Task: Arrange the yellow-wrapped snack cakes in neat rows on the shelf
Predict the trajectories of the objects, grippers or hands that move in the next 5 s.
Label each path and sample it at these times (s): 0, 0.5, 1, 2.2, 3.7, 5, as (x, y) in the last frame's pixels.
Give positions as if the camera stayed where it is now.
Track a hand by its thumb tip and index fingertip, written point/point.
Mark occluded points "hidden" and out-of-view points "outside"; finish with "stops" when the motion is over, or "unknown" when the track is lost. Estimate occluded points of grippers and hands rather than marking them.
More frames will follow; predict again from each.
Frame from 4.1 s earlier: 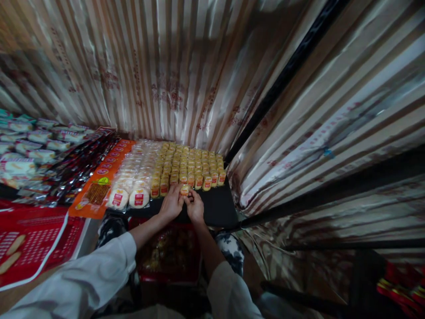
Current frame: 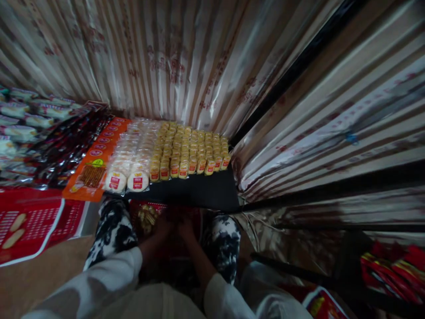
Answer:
yellow-wrapped snack cake: hidden (160, 222) (172, 219) (201, 197) (193, 171) (192, 172)
left hand: (175, 218)/(177, 218) (158, 226)/(155, 223) (164, 221)/(163, 216) (189, 209)/(187, 206) (183, 186)/(188, 175) unknown
right hand: (179, 222)/(172, 217) (173, 227)/(170, 214) (180, 221)/(177, 215) (201, 202)/(202, 194) (193, 178)/(191, 175) (173, 217)/(170, 213)

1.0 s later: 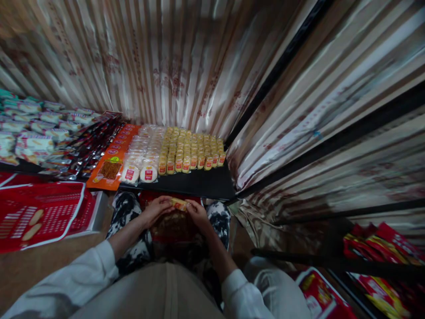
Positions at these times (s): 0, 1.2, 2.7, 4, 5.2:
yellow-wrapped snack cake: (179, 204) (202, 186) (195, 166) stops
left hand: (173, 203)/(172, 200) (193, 196)/(191, 193) (187, 179)/(191, 170) unknown
right hand: (186, 205)/(183, 202) (203, 188)/(203, 183) (195, 172)/(193, 170) (178, 208)/(176, 206) (178, 209)/(178, 203)

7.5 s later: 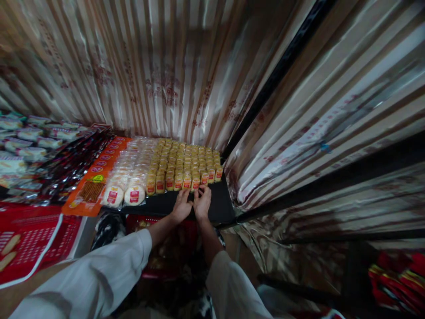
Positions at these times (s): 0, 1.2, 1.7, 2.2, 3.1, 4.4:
yellow-wrapped snack cake: hidden hidden hidden hidden (177, 222) (207, 187)
left hand: (189, 203)/(190, 189) (167, 238)/(174, 236) unknown
right hand: (197, 190)/(198, 187) (174, 228)/(172, 226) unknown

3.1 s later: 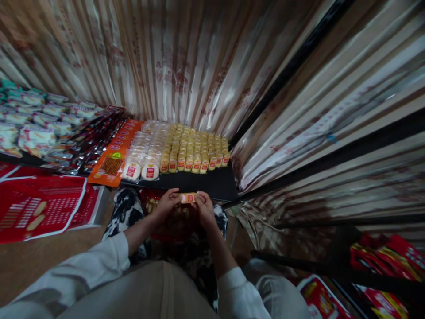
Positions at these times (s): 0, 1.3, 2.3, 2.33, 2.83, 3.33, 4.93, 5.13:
yellow-wrapped snack cake: (188, 198) (216, 170) (212, 166) stops
left hand: (183, 197)/(180, 191) (207, 181)/(213, 173) (203, 184)/(209, 171) (203, 184)/(209, 171) (204, 184)/(207, 171) (204, 184)/(207, 172) (182, 212)/(184, 206) unknown
right hand: (196, 195)/(197, 194) (214, 173)/(218, 170) (214, 169)/(217, 165) (214, 169)/(216, 165) (211, 169)/(216, 163) (211, 169)/(214, 163) (186, 208)/(184, 207) (185, 210)/(183, 208)

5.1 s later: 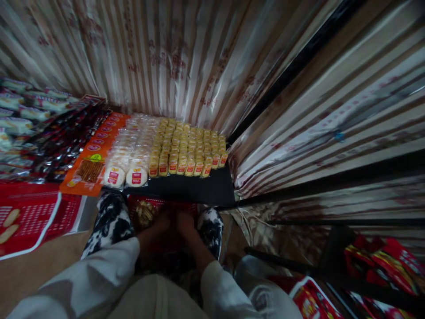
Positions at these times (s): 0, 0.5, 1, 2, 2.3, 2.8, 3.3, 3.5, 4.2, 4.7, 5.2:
yellow-wrapped snack cake: hidden (187, 206) (197, 197) (219, 191) (224, 181) (219, 168) (216, 168) (216, 168) stops
right hand: (178, 216)/(175, 213) (191, 209)/(189, 201) (204, 199)/(207, 194) (216, 196)/(217, 191) (222, 186)/(226, 179) (218, 172)/(221, 165) (217, 172)/(219, 165) (217, 171)/(218, 164) (218, 171)/(221, 163) (215, 169)/(219, 162) (216, 169)/(224, 161)

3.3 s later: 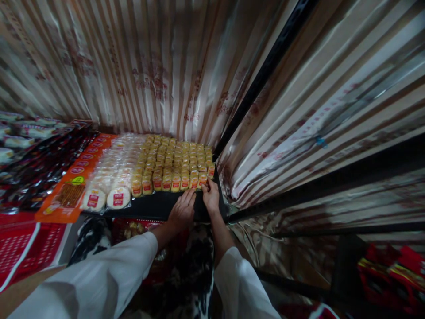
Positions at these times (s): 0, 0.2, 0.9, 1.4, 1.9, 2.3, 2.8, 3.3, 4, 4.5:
yellow-wrapped snack cake: hidden hidden hidden hidden hidden hidden hidden hidden (166, 235) (173, 224)
left hand: (191, 208)/(196, 195) (192, 207)/(196, 195) (193, 207)/(196, 195) (193, 207)/(196, 196) (193, 207)/(196, 196) (174, 242)/(179, 240) unknown
right hand: (204, 185)/(206, 177) (204, 184)/(205, 176) (205, 183)/(208, 175) (202, 182)/(206, 175) (203, 182)/(210, 173) (189, 214)/(185, 209) (148, 246)/(145, 243) (151, 245)/(151, 245) (169, 232)/(169, 222) (185, 215)/(177, 220)

